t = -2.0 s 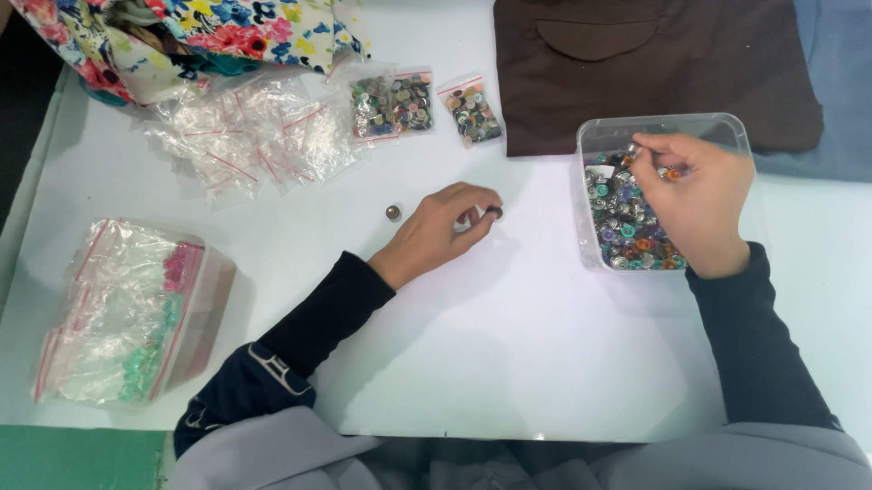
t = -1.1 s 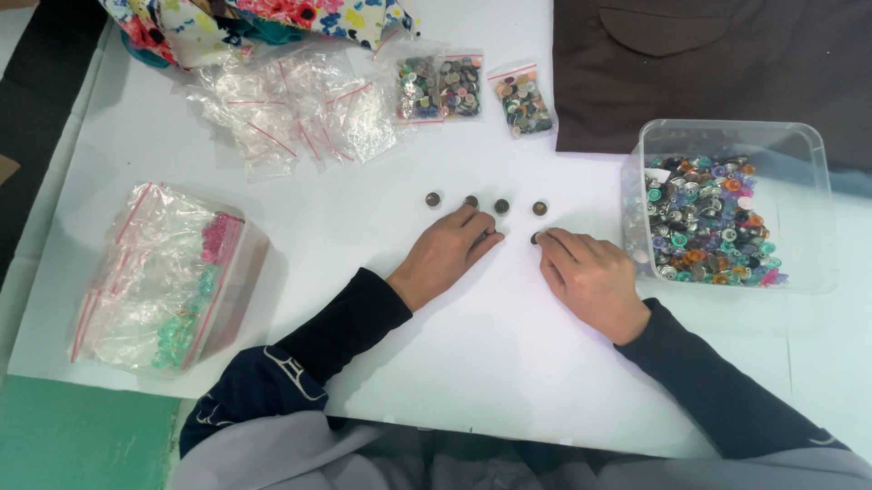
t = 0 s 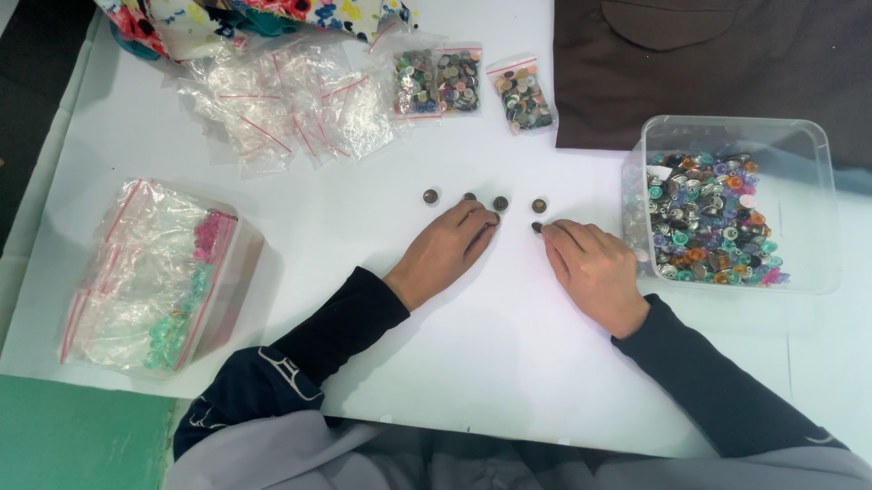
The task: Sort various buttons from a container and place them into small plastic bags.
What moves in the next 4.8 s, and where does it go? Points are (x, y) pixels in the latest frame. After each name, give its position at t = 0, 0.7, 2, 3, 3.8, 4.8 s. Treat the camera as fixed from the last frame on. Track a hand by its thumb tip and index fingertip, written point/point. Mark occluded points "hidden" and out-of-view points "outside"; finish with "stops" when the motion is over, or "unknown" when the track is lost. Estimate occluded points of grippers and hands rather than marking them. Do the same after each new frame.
dark round button: (492, 222) (497, 217) (525, 215) stops
dark round button: (537, 226) (538, 221) (572, 216) stops
left hand: (493, 230)/(495, 217) (493, 231)/(498, 218) (653, 235)/(681, 228) (656, 226)/(662, 224) (684, 198)/(695, 193) (563, 222)/(568, 206)
right hand: (547, 238)/(545, 232) (543, 238)/(540, 232) (676, 248)/(677, 227) (694, 211)/(696, 224) (733, 168)/(720, 155) (691, 190)/(707, 159)

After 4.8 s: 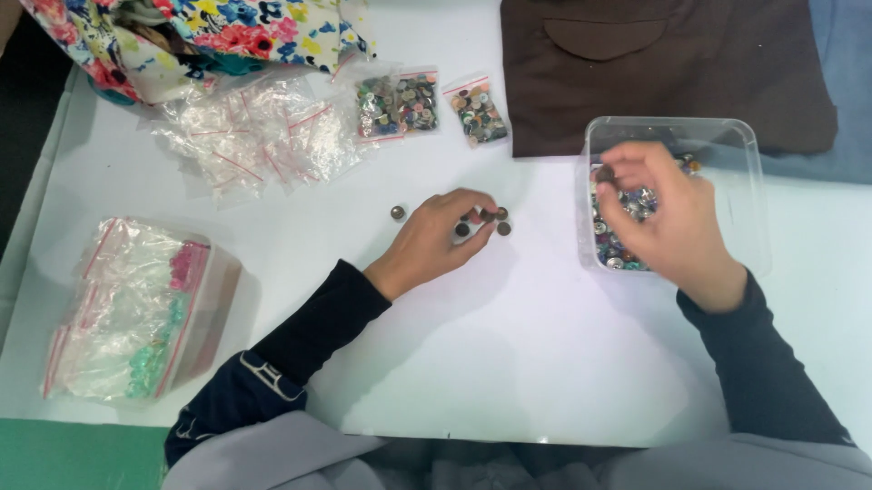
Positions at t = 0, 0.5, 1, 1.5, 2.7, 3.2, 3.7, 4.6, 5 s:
dark round button: (486, 215) (416, 237) (409, 228) (408, 227) (408, 198) stops
dark round button: (604, 174) (466, 266) (441, 226) (441, 223) (433, 216) stops
left hand: (492, 229)/(496, 214) (417, 248)/(419, 239) (410, 236)/(411, 227) (408, 239)/(411, 227) (564, 214)/(574, 191) (598, 204)/(616, 184) (601, 208)/(615, 196) (614, 210)/(618, 202) (624, 204)/(628, 191)
right hand: (601, 190)/(610, 161) (471, 270)/(472, 267) (441, 229)/(447, 225) (449, 229)/(443, 227) (588, 192)/(588, 192) (636, 226)/(633, 177) (649, 217)/(643, 196) (655, 217)/(646, 201) (663, 206)/(654, 181)

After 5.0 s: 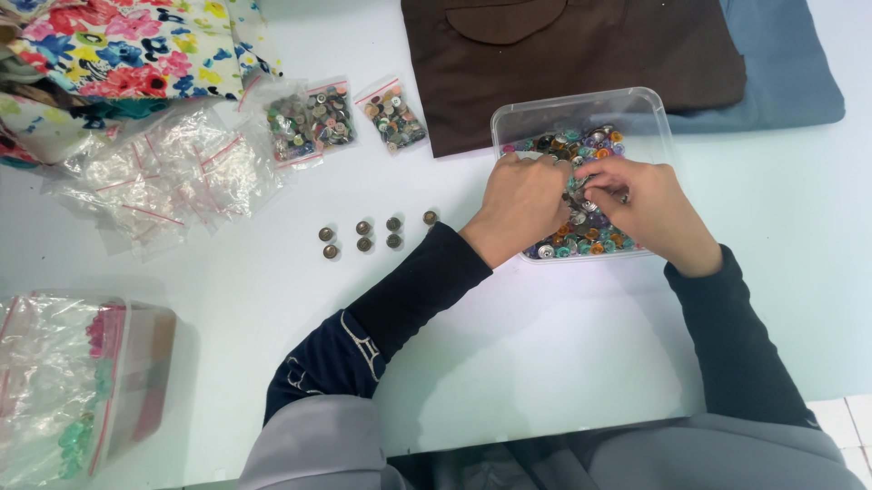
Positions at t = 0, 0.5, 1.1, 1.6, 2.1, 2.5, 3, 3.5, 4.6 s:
small clear zip bag: hidden hidden hidden hidden hidden hidden (282, 171) (284, 170) (359, 258)
dark round button: hidden hidden (385, 177) (308, 232) (299, 219) (304, 216) (303, 220) (295, 226) (295, 226)
dark round button: hidden hidden hidden (309, 202) (293, 199) (297, 204) (281, 212) stops
left hand: (554, 199)/(557, 184) (556, 176)/(570, 165) (401, 180)/(409, 170) (321, 236)/(321, 223) (321, 224)/(327, 214) (324, 220)/(324, 213) (326, 222)/(323, 210) (281, 200)/(265, 186) (379, 240)/(389, 231)
right hand: (590, 196)/(576, 173) (594, 187)/(596, 175) (562, 196)/(548, 192) (350, 195)/(338, 190) (322, 191)/(319, 189) (320, 195)/(319, 192) (292, 181)/(282, 164) (300, 181)/(310, 175) (383, 239)/(374, 226)

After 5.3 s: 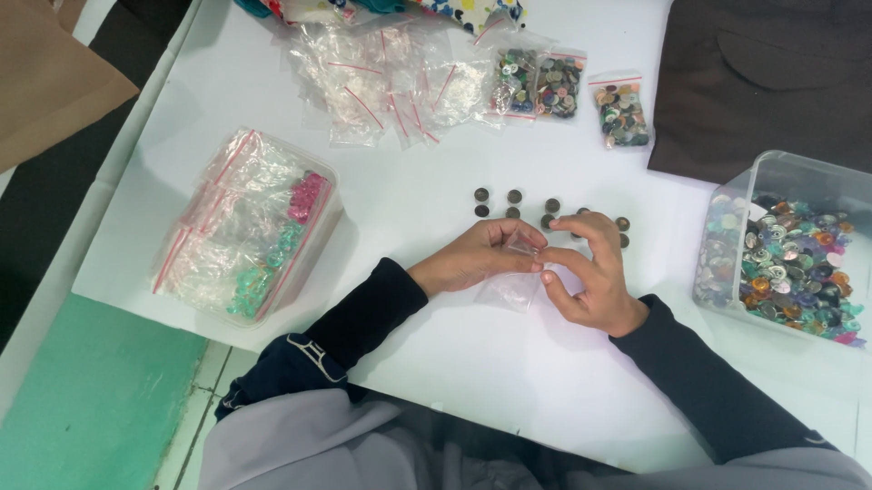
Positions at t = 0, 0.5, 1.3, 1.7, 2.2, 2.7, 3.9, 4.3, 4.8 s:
small clear zip bag: (512, 275) (513, 275) (526, 274) (513, 265) (517, 240) (508, 227) (519, 250) (517, 255) (517, 263)
left hand: (541, 268)/(547, 245) (542, 265)/(549, 241) (538, 218)/(552, 252) (529, 221)/(547, 247) (496, 183)/(541, 207) (477, 170)/(526, 184) (508, 198)/(543, 227) (513, 205)/(540, 232) (536, 220)/(539, 250)
right hand: (545, 268)/(539, 259) (546, 256)/(539, 246) (570, 240)/(556, 243) (566, 249)/(550, 257) (549, 249)/(576, 214) (519, 259)/(532, 243) (551, 228)/(547, 225) (561, 227)/(549, 220) (554, 239)/(549, 233)

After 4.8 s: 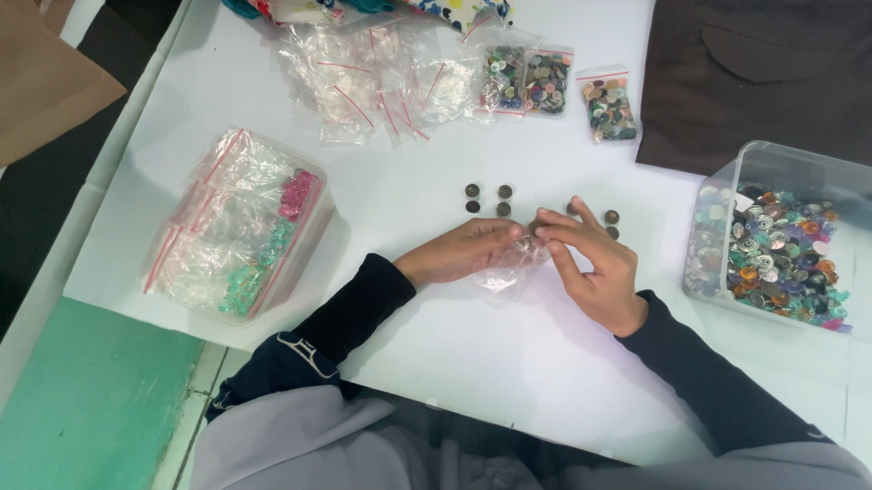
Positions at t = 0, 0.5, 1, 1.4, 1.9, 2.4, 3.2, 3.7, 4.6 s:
small clear zip bag: (510, 265) (514, 264) (516, 267) (518, 265) (517, 262) (520, 267) (521, 247) stops
dark round button: (612, 216) (612, 216) (612, 216) (603, 216) (593, 215) hidden hidden hidden hidden
dark round button: (612, 233) (612, 233) (612, 233) (612, 233) (596, 218) hidden hidden hidden hidden
dark round button: (471, 207) (471, 207) (471, 207) (471, 207) (471, 207) (471, 207) (471, 207) (471, 207) (517, 177)
dark round button: (471, 191) (471, 191) (471, 191) (471, 191) (471, 191) (471, 191) (471, 191) (471, 191) (514, 173)
left hand: (528, 222)/(532, 252) (521, 206)/(532, 247) (523, 223)/(544, 243) (522, 212)/(517, 251) (524, 203)/(518, 246) (534, 215)/(538, 258) (512, 195)/(542, 227) stops
right hand: (546, 241)/(541, 235) (565, 236)/(561, 218) (561, 233)/(566, 210) (572, 217)/(572, 203) (582, 221)/(578, 209) (555, 223)/(547, 222) (538, 189)/(533, 173) (537, 222)/(525, 206) (520, 183)/(517, 163)

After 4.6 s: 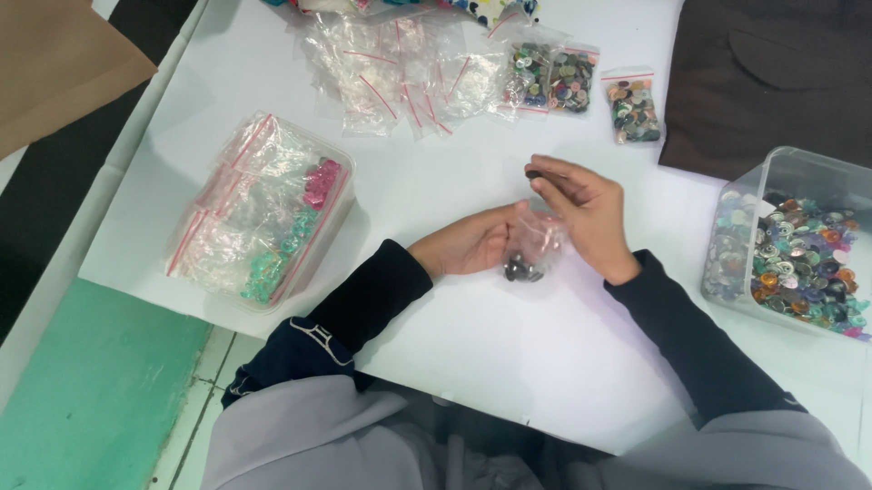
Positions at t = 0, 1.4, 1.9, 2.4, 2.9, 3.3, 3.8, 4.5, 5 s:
small clear zip bag: (531, 245) (554, 187) (560, 188) (560, 209) (560, 208) (562, 207) (555, 207) (549, 207) (550, 203)
left hand: (530, 196)/(554, 225) (528, 215)/(529, 204) (531, 219)/(528, 199) (534, 234)/(537, 208) (533, 233)/(530, 205) (534, 228)/(533, 209) (525, 223)/(527, 210) (528, 229)/(530, 215) (527, 210)/(530, 211)
right hand: (535, 182)/(533, 162) (552, 207)/(550, 197) (541, 223)/(539, 206) (544, 213)/(540, 209) (542, 214)/(535, 210) (542, 220)/(538, 204) (536, 226)/(537, 198) (534, 222)/(536, 201) (547, 203)/(540, 198)

